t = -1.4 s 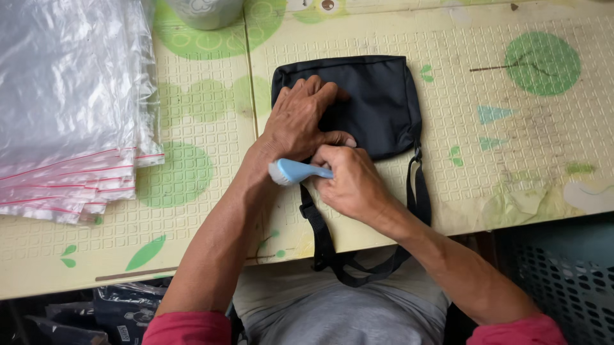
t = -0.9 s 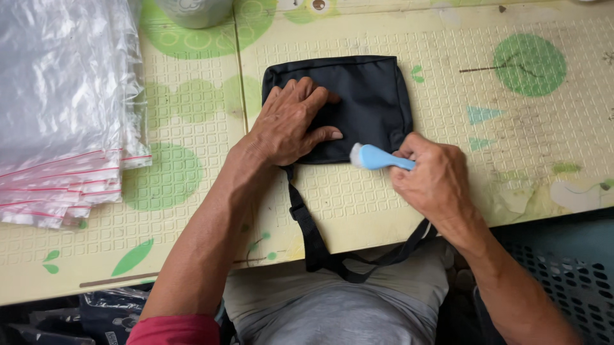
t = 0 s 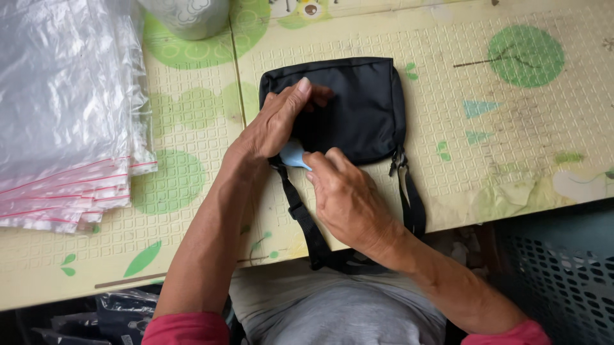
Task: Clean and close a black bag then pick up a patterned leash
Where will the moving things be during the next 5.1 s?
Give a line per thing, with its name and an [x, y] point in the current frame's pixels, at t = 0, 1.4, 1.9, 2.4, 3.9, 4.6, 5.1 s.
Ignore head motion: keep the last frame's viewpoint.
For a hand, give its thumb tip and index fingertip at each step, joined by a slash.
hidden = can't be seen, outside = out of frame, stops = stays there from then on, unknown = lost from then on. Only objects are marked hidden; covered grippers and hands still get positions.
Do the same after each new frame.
small light blue brush: [298, 156] [339, 156] [397, 171] [468, 148] [456, 128] [450, 145] [425, 147]
left hand: [304, 81]/[335, 97] [340, 127]/[334, 130] [338, 137]/[333, 136] [370, 169]/[348, 128] [404, 143]/[416, 132] [396, 140]/[423, 130] [391, 143]/[424, 120]
right hand: [310, 174]/[304, 162] [358, 181]/[344, 163] [415, 193]/[407, 167] [441, 171]/[473, 156] [466, 143]/[460, 118] [455, 159]/[452, 137] [432, 166]/[424, 144]

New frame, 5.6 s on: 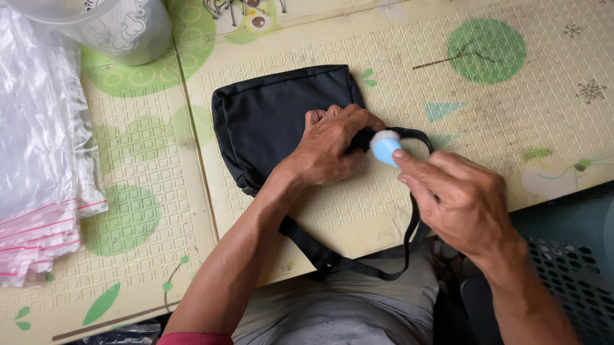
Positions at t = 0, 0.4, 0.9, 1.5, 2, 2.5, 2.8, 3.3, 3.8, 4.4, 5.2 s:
black shoulder bag: [289, 124] [289, 124] [289, 125] [290, 124] [289, 125] [289, 125] [289, 125] [290, 125] [290, 126] [293, 129] [285, 141]
small light blue brush: [391, 152] [431, 143] [391, 178] [381, 176] [381, 172] [396, 149] [403, 151] [369, 214] [369, 242] [372, 192] [261, 194]
left hand: [350, 156]/[382, 134] [351, 154]/[381, 131] [351, 155]/[367, 143] [351, 155]/[366, 131] [354, 157]/[370, 139] [356, 157]/[369, 139] [351, 157]/[369, 140] [353, 158]/[369, 140] [360, 159]/[371, 143] [354, 179]/[370, 145] [216, 209]/[214, 171]
right hand: [400, 174]/[395, 153] [436, 159]/[438, 132] [408, 186]/[390, 173] [397, 179]/[376, 165] [395, 175]/[376, 165] [411, 156]/[397, 142] [414, 160]/[409, 140] [380, 226]/[361, 202] [382, 256]/[359, 231] [383, 211]/[375, 178] [284, 200]/[264, 189]

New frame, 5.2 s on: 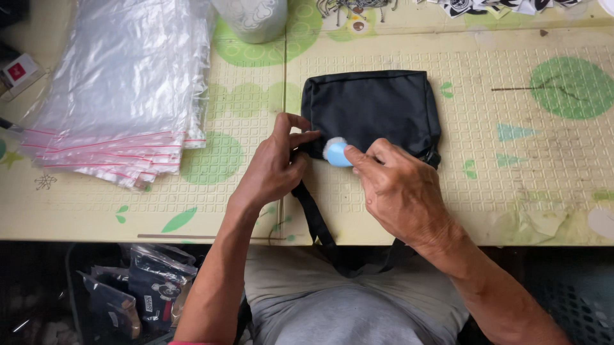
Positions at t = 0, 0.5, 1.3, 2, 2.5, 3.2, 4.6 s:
small light blue brush: [341, 154] [312, 151] [337, 140] [315, 156] [312, 150] [310, 167] [305, 243]
left hand: [297, 161]/[305, 129] [294, 149]/[304, 133] [298, 151]/[298, 137] [288, 161]/[305, 150] [302, 182]/[306, 163] [291, 187]/[292, 151] [294, 209]/[305, 161]
right hand: [359, 164]/[344, 151] [333, 154]/[321, 150] [352, 149]/[344, 138] [326, 167]/[318, 152] [325, 160]/[316, 148] [320, 173]/[308, 161] [319, 241]/[307, 237]

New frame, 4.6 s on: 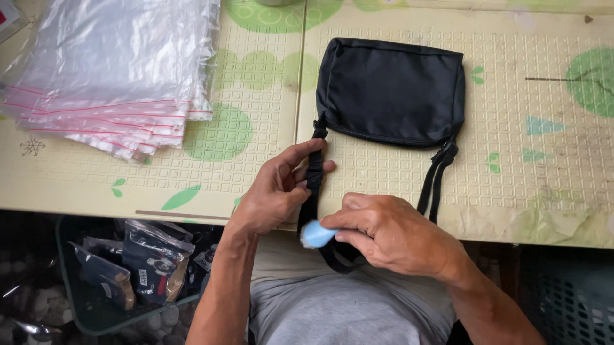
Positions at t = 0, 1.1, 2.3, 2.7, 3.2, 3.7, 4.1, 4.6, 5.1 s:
black shoulder bag: [390, 92] [397, 93] [404, 92] [407, 90] [406, 90] [410, 91] stops
small light blue brush: [320, 233] [390, 120] [363, 88] [367, 115] [357, 121] [343, 149] [353, 147] [372, 149] [367, 154]
left hand: [307, 195]/[322, 143] [341, 121]/[343, 119] [337, 126]/[339, 120] [339, 124]/[339, 121] [334, 129]/[335, 121] [323, 140]/[335, 116] [342, 170]/[344, 107] [352, 168]/[338, 105] [358, 164]/[348, 127]
right hand: [336, 232]/[322, 226] [399, 125]/[391, 113] [389, 76]/[361, 79] [381, 117]/[366, 100] [375, 125]/[361, 111] [363, 151]/[345, 145] [383, 149]/[353, 138] [408, 146]/[375, 141] [398, 157]/[367, 145]

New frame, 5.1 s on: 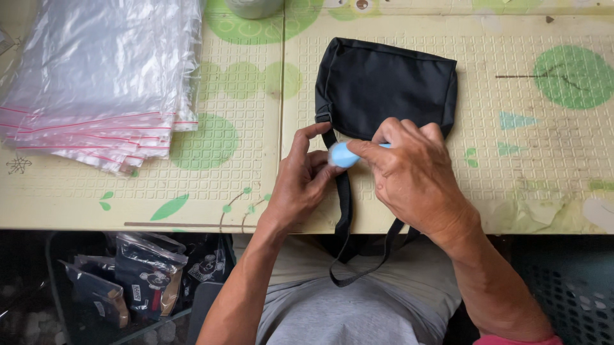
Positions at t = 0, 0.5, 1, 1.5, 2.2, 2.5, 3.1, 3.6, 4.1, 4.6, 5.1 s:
small light blue brush: [347, 153] [350, 148] [354, 208] [369, 162] [370, 158] [442, 105] [353, 43] [347, 48] [374, 44] [460, 71] [505, 123]
left hand: [340, 163]/[328, 129] [337, 167]/[336, 145] [320, 161]/[341, 141] [338, 167]/[334, 148] [332, 169]/[335, 150] [335, 121]/[318, 120] [329, 116]/[313, 122] [330, 119]/[325, 93] [343, 117]/[321, 94] [343, 116]/[321, 93] [355, 126]/[328, 93]
right hand: [377, 155]/[347, 145] [373, 152]/[350, 140] [370, 209]/[351, 202] [387, 169]/[374, 152] [384, 165]/[375, 151] [453, 118]/[451, 94] [367, 46]/[356, 35] [368, 47]/[350, 43] [393, 51]/[380, 33] [480, 84]/[471, 65] [508, 138]/[513, 109]

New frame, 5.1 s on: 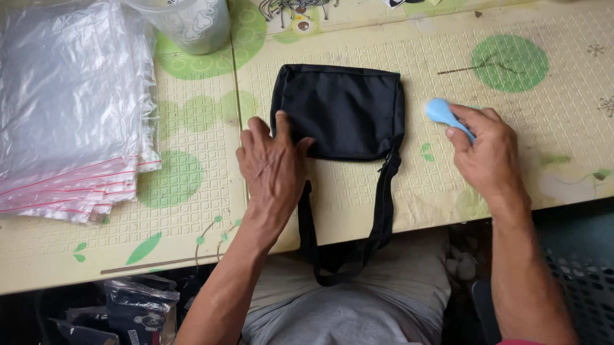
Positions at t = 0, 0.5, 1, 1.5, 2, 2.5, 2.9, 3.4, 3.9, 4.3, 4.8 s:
black shoulder bag: [339, 112] [341, 115] [451, 87] [336, 107] [328, 107] stops
small light blue brush: [447, 116] [451, 116] [467, 106] [407, 70] [279, 116] [297, 76] [363, 67] [396, 120] [382, 70] [380, 67] [337, 136]
left hand: [310, 140]/[279, 114] [404, 151]/[399, 146] [417, 90]/[412, 63] [270, 122]/[267, 115] [280, 137]/[263, 132] [278, 135]/[268, 132] [307, 144]/[275, 116] [316, 151]/[274, 116] [317, 150]/[275, 117] [318, 152]/[274, 116] [318, 156]/[274, 114]
right hand: [452, 130]/[452, 103] [447, 128]/[461, 103] [448, 116]/[438, 124] [400, 85]/[410, 87] [291, 115]/[277, 103] [311, 78]/[300, 66] [376, 69]/[372, 61] [415, 118]/[396, 112] [397, 75]/[392, 66] [393, 79]/[384, 68] [353, 132]/[336, 128]

